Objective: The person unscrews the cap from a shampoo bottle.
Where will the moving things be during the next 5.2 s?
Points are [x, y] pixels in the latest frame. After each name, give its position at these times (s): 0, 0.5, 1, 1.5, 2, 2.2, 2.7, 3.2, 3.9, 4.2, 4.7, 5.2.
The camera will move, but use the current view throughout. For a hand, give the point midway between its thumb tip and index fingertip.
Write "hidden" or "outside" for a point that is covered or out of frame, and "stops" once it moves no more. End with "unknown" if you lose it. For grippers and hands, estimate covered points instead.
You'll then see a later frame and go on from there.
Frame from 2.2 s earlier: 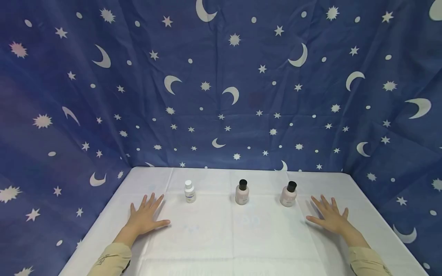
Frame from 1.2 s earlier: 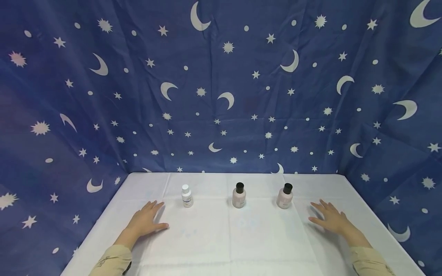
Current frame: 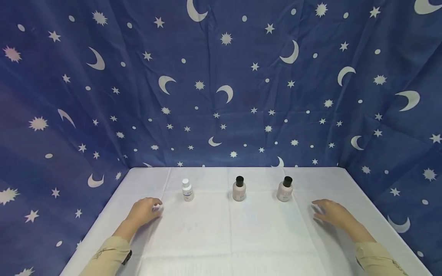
left hand: [160, 210] [162, 207] [165, 199] [170, 189] [179, 180] [182, 180] [184, 178] [187, 179] stops
right hand: [313, 211] [310, 210] [300, 208] [286, 210] [262, 213] [252, 213] [225, 211] [210, 205] [195, 192] [192, 192] [187, 191] [186, 190]

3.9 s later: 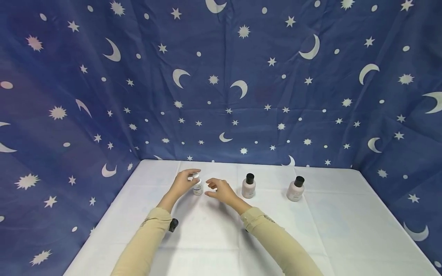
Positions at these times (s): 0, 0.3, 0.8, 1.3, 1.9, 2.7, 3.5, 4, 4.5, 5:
small white shampoo bottle: [198, 188] [198, 188] [197, 188] [197, 187] [202, 189] [209, 194] [226, 198] [235, 203] [239, 207] [241, 217]
white bottle cap: [195, 176] [195, 177] [196, 177] [196, 177] [201, 177] [207, 180] [225, 184] [234, 187] [235, 191] [238, 199]
left hand: [199, 175] [199, 177] [199, 177] [199, 177] [204, 176] [211, 180] [229, 185] [240, 189] [241, 193] [241, 200]
right hand: [205, 188] [202, 187] [197, 186] [196, 184] [201, 185] [207, 191] [223, 196] [234, 200] [236, 203] [239, 213]

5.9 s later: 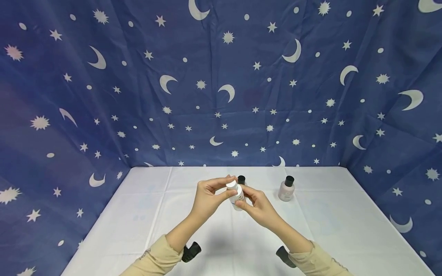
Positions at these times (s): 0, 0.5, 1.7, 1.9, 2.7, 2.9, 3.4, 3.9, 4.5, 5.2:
small white shampoo bottle: [237, 198] [234, 197] [236, 205] [235, 206] [235, 208] [234, 210] stops
white bottle cap: [231, 185] [229, 183] [233, 191] [231, 192] [230, 192] [229, 193] [230, 198] [228, 198] [227, 194] [229, 194]
left hand: [235, 186] [234, 187] [234, 190] [232, 194] [232, 195] [232, 192] [231, 195] [229, 200] [228, 195] [229, 189]
right hand: [232, 193] [230, 196] [233, 201] [231, 203] [230, 205] stops

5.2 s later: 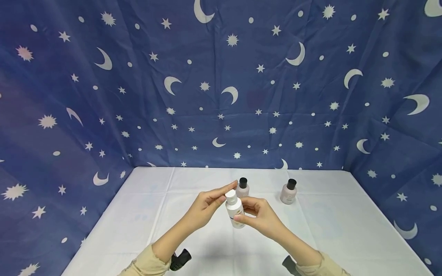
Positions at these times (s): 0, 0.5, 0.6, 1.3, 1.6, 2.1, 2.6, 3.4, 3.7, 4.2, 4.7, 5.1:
left hand: [231, 191] [231, 197] [230, 198] [232, 191] [228, 184] [233, 193] [233, 200] [231, 182] [232, 189] [231, 194] [235, 192] [234, 191]

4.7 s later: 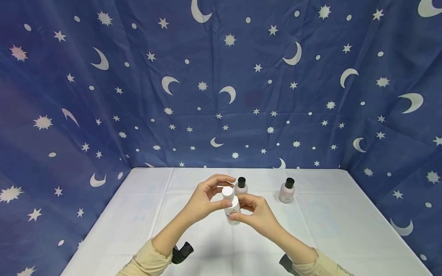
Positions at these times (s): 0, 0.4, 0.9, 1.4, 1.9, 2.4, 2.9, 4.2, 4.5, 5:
small white shampoo bottle: [233, 211] [232, 210] [232, 210] [232, 210] [232, 208] [232, 206] [233, 204] [216, 204] [208, 204] [199, 196]
white bottle cap: [228, 192] [228, 195] [227, 193] [225, 191] [219, 187] [213, 183] [207, 182] [191, 195] [185, 198] [177, 207]
left hand: [234, 191] [233, 191] [231, 190] [229, 190] [221, 185] [212, 182] [206, 183] [192, 196] [187, 198] [180, 208]
right hand: [228, 208] [229, 208] [229, 208] [228, 207] [229, 207] [229, 206] [229, 202] [212, 202] [204, 203] [196, 196]

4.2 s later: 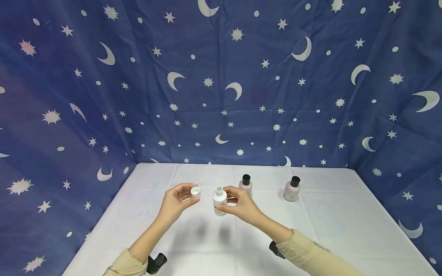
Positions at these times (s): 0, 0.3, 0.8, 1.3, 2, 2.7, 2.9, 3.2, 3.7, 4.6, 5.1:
small white shampoo bottle: [220, 202] [212, 202] [204, 193] [198, 186] [197, 187] stops
white bottle cap: [195, 192] [190, 195] [182, 203] [189, 207] [194, 220] [193, 224] stops
left hand: [197, 193] [192, 195] [185, 204] [192, 208] [196, 222] [194, 225] stops
right hand: [217, 200] [209, 200] [201, 193] [196, 185] [194, 186] [194, 187] [194, 188] [195, 188] [195, 189] [204, 192] [211, 196]

